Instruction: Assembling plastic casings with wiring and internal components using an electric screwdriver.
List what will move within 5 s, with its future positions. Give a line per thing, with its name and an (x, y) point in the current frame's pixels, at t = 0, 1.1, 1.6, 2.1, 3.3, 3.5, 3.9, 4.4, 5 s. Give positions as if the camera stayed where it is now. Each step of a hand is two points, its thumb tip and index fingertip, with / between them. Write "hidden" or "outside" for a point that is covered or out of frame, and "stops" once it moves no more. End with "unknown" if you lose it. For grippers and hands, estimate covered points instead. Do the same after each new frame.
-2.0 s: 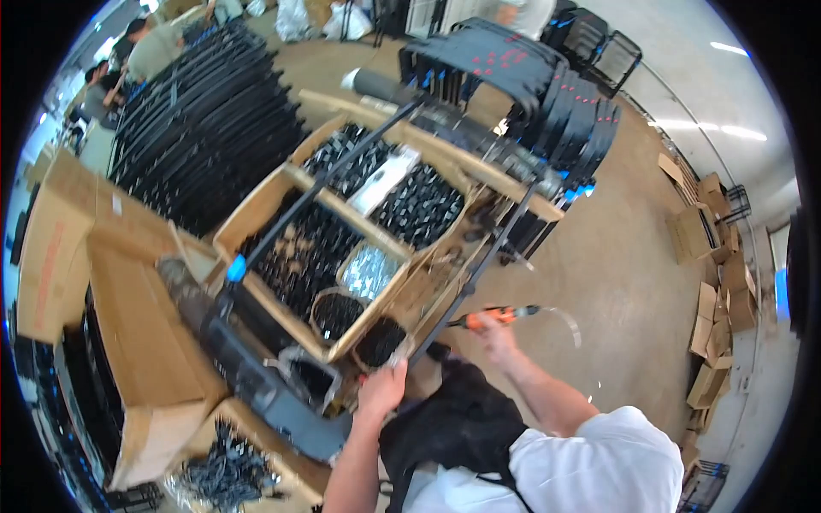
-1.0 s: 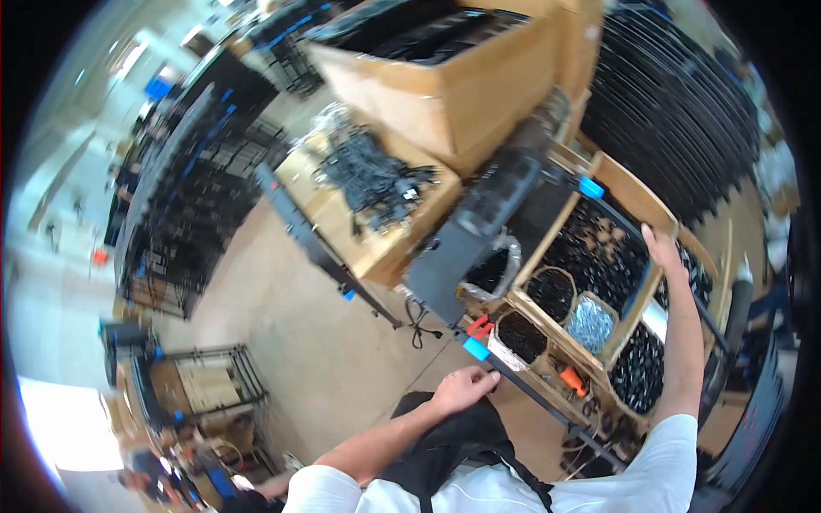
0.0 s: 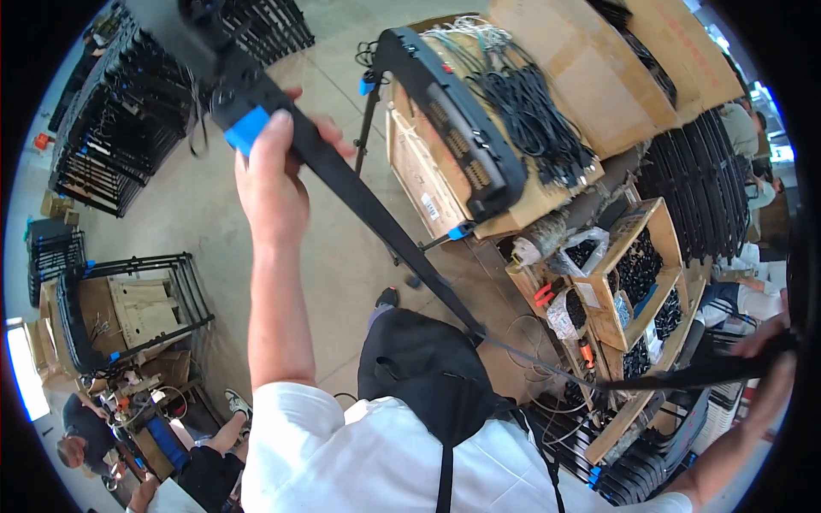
black metal frame with plastic casing: (180, 32) (414, 111) (500, 181) stops
black metal frame with blue clips: hidden hidden (623, 510) (625, 507) (662, 476) (706, 430) (706, 296) (688, 293) (664, 295)
left hand: (291, 115)/(307, 94) (347, 128)/(334, 116) (374, 316)/(372, 313) (511, 351)/(506, 346) (615, 443)/(610, 437) (628, 336)/(619, 335) (546, 216)/(537, 219) (541, 214)/(531, 205) (526, 190)/(513, 176)
right hand: (766, 362)/(756, 310) (435, 291)/(440, 292) (525, 445)/(518, 451) (616, 498)/(613, 489) (516, 487)/(517, 476) outside (635, 457)/(633, 456) (618, 443)/(617, 442) (577, 408)/(578, 413)

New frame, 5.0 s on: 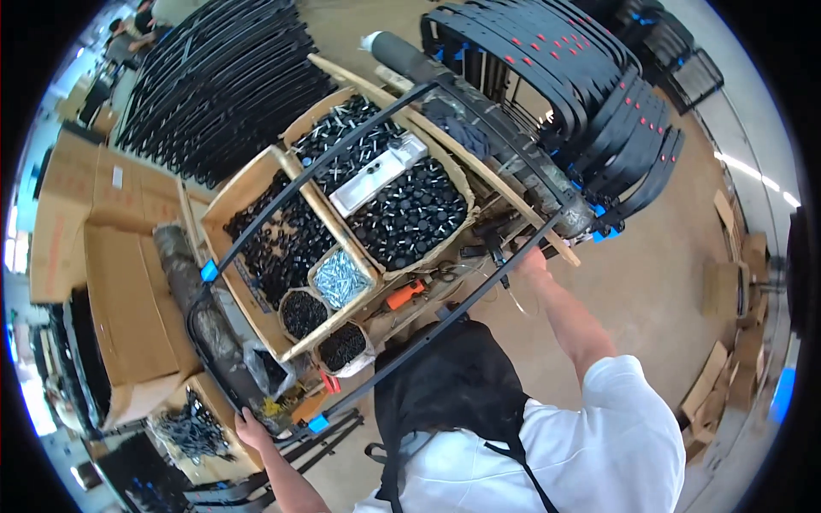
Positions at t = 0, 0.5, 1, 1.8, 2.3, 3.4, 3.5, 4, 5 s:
black metal frame with blue clips: (314, 171) (335, 152) stops
black pneumatic drill with hose: (491, 246) (538, 261) (633, 207) (618, 205) (625, 192) (446, 35) (445, 35) (445, 33) (448, 43)
left hand: (243, 408)/(240, 410) (280, 324)/(279, 318) (624, 178)/(629, 190) (614, 188)/(618, 194) (628, 176)/(632, 183) (438, 18)/(450, 26) (436, 19)/(448, 26) (436, 17)/(447, 25) (439, 26)/(451, 34)
right hand: (505, 256)/(514, 247) (532, 272)/(538, 261) (621, 227)/(623, 235) (605, 227)/(610, 238) (613, 221)/(616, 227) (451, 51)/(469, 59) (449, 53)/(467, 59) (452, 51)/(468, 58) (455, 64)/(461, 67)

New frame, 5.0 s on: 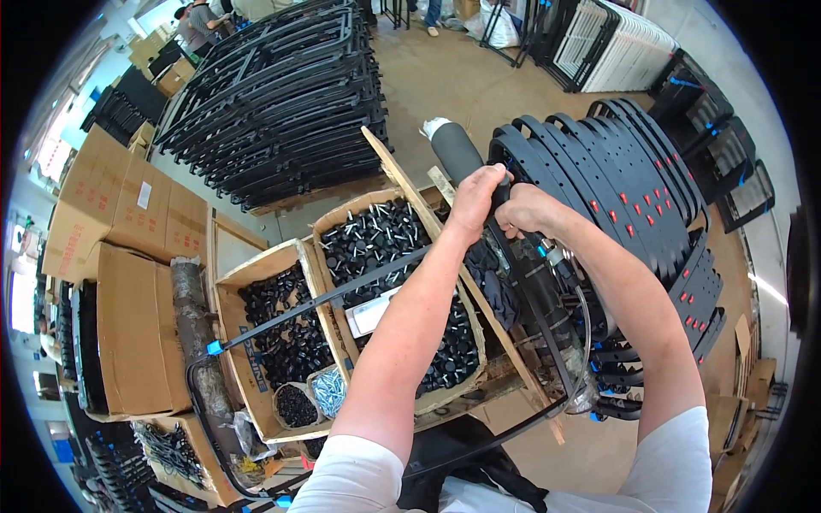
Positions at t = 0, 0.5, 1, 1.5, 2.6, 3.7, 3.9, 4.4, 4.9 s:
black pneumatic drill with hose: (502, 192) (499, 183) (435, 213) (275, 282) (283, 288) (388, 486) (398, 511) (393, 503) (401, 497)
left hand: (498, 165)/(509, 177) (510, 166)/(508, 169) (443, 205)/(451, 201) (269, 269)/(282, 263) (274, 281)/(286, 275) (364, 485)/(395, 478) (382, 510)/(404, 504) (380, 500)/(399, 493) (393, 495)/(407, 492)
right hand: (501, 221)/(507, 225) (503, 215)/(503, 212) (431, 249)/(445, 253) (287, 308)/(309, 316) (298, 313)/(316, 315) (386, 500)/(419, 496) outside outside/(422, 508) (409, 511)/(424, 500)

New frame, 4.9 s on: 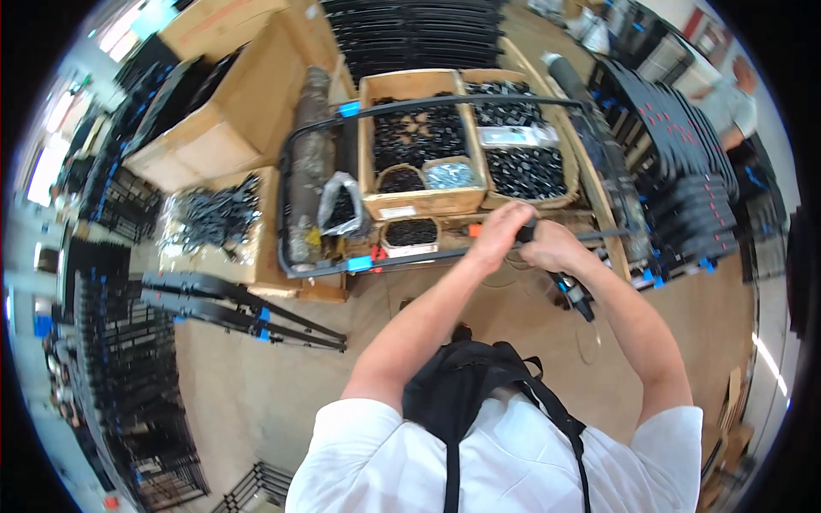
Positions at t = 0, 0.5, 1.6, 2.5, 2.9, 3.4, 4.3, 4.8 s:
black pneumatic drill with hose: (526, 231) (536, 193) (355, 168) (354, 163) (353, 160) (352, 163) (366, 164) (367, 162)
left hand: (528, 211)/(537, 217) (527, 173)/(534, 186) (354, 154)/(351, 173) (354, 151)/(348, 168) (355, 148)/(346, 165) (355, 152)/(347, 172) (366, 152)/(360, 171) (368, 150)/(360, 166)
right hand: (528, 254)/(537, 256) (525, 221)/(527, 209) (367, 187)/(367, 159) (364, 184)/(366, 150) (362, 182)/(364, 159) (361, 186)/(362, 164) (377, 181)/(382, 163) (380, 180)/(382, 156)

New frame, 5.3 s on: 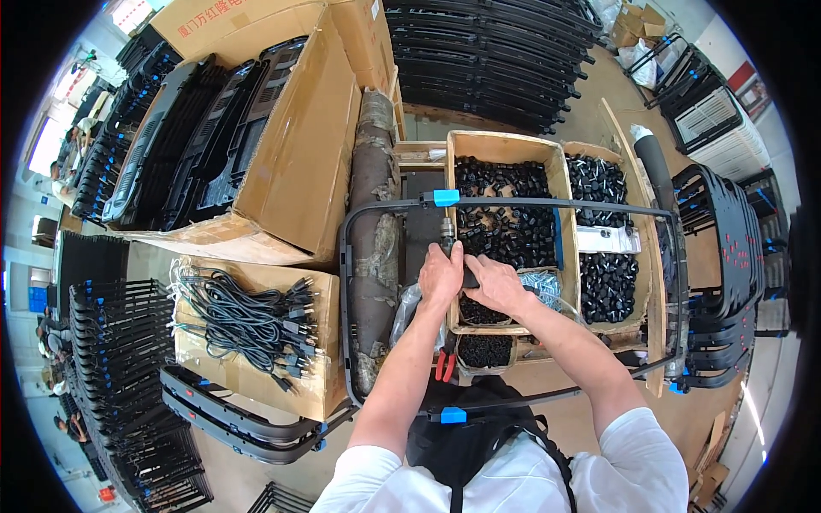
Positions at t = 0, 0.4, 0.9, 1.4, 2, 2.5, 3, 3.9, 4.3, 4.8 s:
black pneumatic drill with hose: (453, 256) (453, 260) (451, 271) (457, 467) (437, 446) (437, 440) (435, 438) (452, 445) (452, 439) (452, 433)
left hand: (457, 243)/(439, 254) (458, 247)/(440, 257) (457, 256)/(437, 265) (459, 452)/(457, 450) (439, 433)/(436, 433) (441, 426)/(433, 422) (440, 424)/(434, 419) (454, 431)/(451, 432) (455, 425)/(450, 425) (456, 418)/(448, 420)
right hand: (469, 291)/(470, 259) (469, 295)/(468, 268) (467, 306)/(467, 282) (477, 480)/(473, 459) (450, 461)/(452, 438) (449, 458)/(454, 433) (446, 456)/(450, 443) (460, 462)/(465, 439) (464, 456)/(469, 430) (464, 453)/(473, 423)

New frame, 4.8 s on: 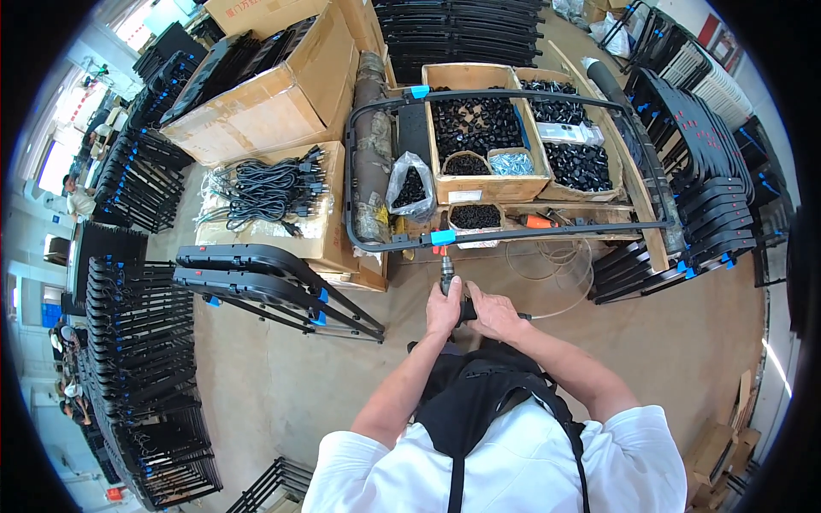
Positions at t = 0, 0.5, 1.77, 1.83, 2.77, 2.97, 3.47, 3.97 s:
black metal frame with blue clips: (516, 94) (516, 94) (516, 94) (516, 94) (517, 102) (530, 92) (531, 93) (534, 100)
black pneumatic drill with hose: (453, 292) (452, 294) (600, 251) (604, 245) (612, 231) stops
left hand: (456, 279)/(450, 292) (455, 280)/(450, 289) (416, 252)/(425, 255) (401, 251)/(413, 253) (386, 257)/(391, 263) (390, 261)/(393, 264) (408, 246)/(408, 262) (560, 179)/(559, 175)
right hand: (470, 325)/(474, 285) (469, 326)/(467, 302) (594, 275)/(604, 259) (597, 265)/(607, 248) (618, 264)/(614, 265) (648, 181)/(655, 180) (655, 188)/(660, 187) (570, 185)/(564, 180)

